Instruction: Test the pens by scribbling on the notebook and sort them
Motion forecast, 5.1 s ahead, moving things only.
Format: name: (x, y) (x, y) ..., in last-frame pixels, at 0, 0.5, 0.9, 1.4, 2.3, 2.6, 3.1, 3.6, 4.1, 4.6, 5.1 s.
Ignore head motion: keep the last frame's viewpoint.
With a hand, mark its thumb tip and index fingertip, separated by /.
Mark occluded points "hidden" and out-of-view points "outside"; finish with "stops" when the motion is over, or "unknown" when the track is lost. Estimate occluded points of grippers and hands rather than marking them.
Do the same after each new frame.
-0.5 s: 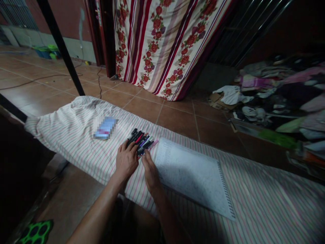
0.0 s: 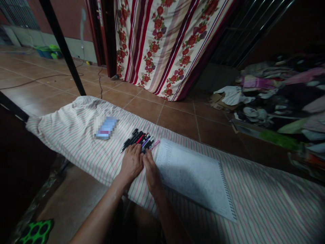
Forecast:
left hand: (141, 154)/(143, 146) (141, 152)/(141, 145) (132, 150)/(136, 146) (128, 150)/(129, 150) (139, 155)/(143, 149) (141, 156)/(143, 148) (140, 155)/(141, 150) (137, 155)/(137, 150) (138, 150)/(139, 144) (140, 152)/(143, 144) (140, 152)/(142, 144)

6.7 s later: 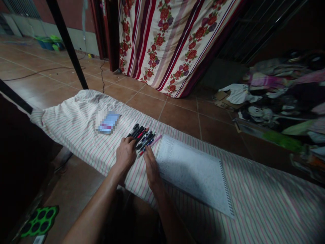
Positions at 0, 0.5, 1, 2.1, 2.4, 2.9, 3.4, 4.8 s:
black pen: hidden (145, 143) (143, 144) (159, 157) (160, 157) (159, 157) (158, 157) (156, 157)
left hand: (134, 147)/(138, 142) (137, 149)/(137, 148) (144, 146)/(145, 149) (173, 161)/(170, 156) (173, 163)/(171, 157) (173, 163)/(170, 157) (173, 164)/(169, 157) (170, 160)/(167, 158)

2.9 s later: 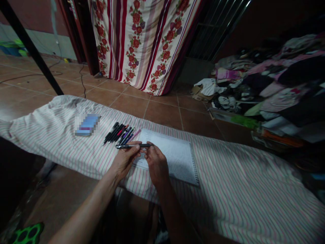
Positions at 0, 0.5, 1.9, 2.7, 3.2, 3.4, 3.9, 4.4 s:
right hand: (152, 146)/(147, 143) (151, 146)/(149, 144) (151, 147)/(148, 144) (150, 147)/(147, 148) (151, 145)/(145, 149) (150, 147)/(146, 152) (148, 148)/(146, 147) (148, 147)/(145, 151)

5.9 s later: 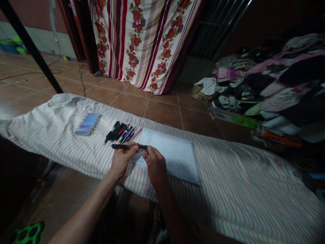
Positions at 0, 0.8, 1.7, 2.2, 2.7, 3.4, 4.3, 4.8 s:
black pen: (128, 146) (127, 146) (150, 157) (190, 176) (164, 155) (153, 149) (149, 149) (150, 149)
silver pen tip cone: hidden (146, 146) (177, 161) (221, 187) (186, 159) (175, 152) (176, 152) (182, 150)
left hand: (138, 147)/(137, 145) (137, 145)/(136, 143) (162, 160)/(159, 154) (209, 184)/(198, 174) (174, 158)/(171, 153) (163, 152)/(159, 149) (158, 150)/(155, 148) (159, 151)/(155, 149)
right hand: (149, 146)/(145, 149) (149, 148)/(147, 144) (181, 162)/(175, 156) (228, 188)/(214, 179) (190, 158)/(184, 155) (175, 153)/(172, 150) (176, 152)/(174, 149) (183, 153)/(179, 151)

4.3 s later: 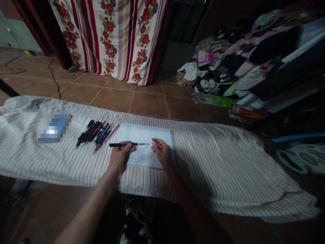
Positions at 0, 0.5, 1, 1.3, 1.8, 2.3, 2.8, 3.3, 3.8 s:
silver pen tip cone: (153, 142) (159, 140) hidden hidden hidden hidden (161, 144) stops
right hand: (153, 143)/(152, 140) (161, 142)/(158, 141) (162, 143)/(161, 139) (161, 144)/(160, 140) (161, 147)/(159, 143) (153, 146)/(150, 143) (140, 146)/(139, 145) (139, 145)/(137, 144) (138, 145)/(136, 143)

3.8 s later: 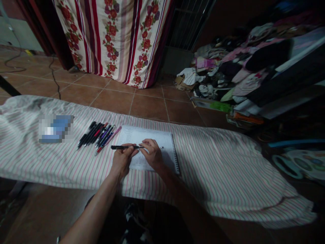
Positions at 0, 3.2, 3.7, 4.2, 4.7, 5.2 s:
black pen: (125, 147) (114, 146) stops
thin ink refill: (143, 147) (134, 143) (134, 142) (135, 144) (136, 144) (138, 143)
left hand: (135, 147)/(132, 146) (122, 144)/(122, 143) (123, 142)/(122, 142) (125, 144)/(124, 143) stops
right hand: (141, 148)/(139, 146) (181, 141)/(178, 135) (138, 142)/(138, 142) (142, 141)/(139, 141) (142, 142)/(140, 142) (147, 142)/(145, 141)

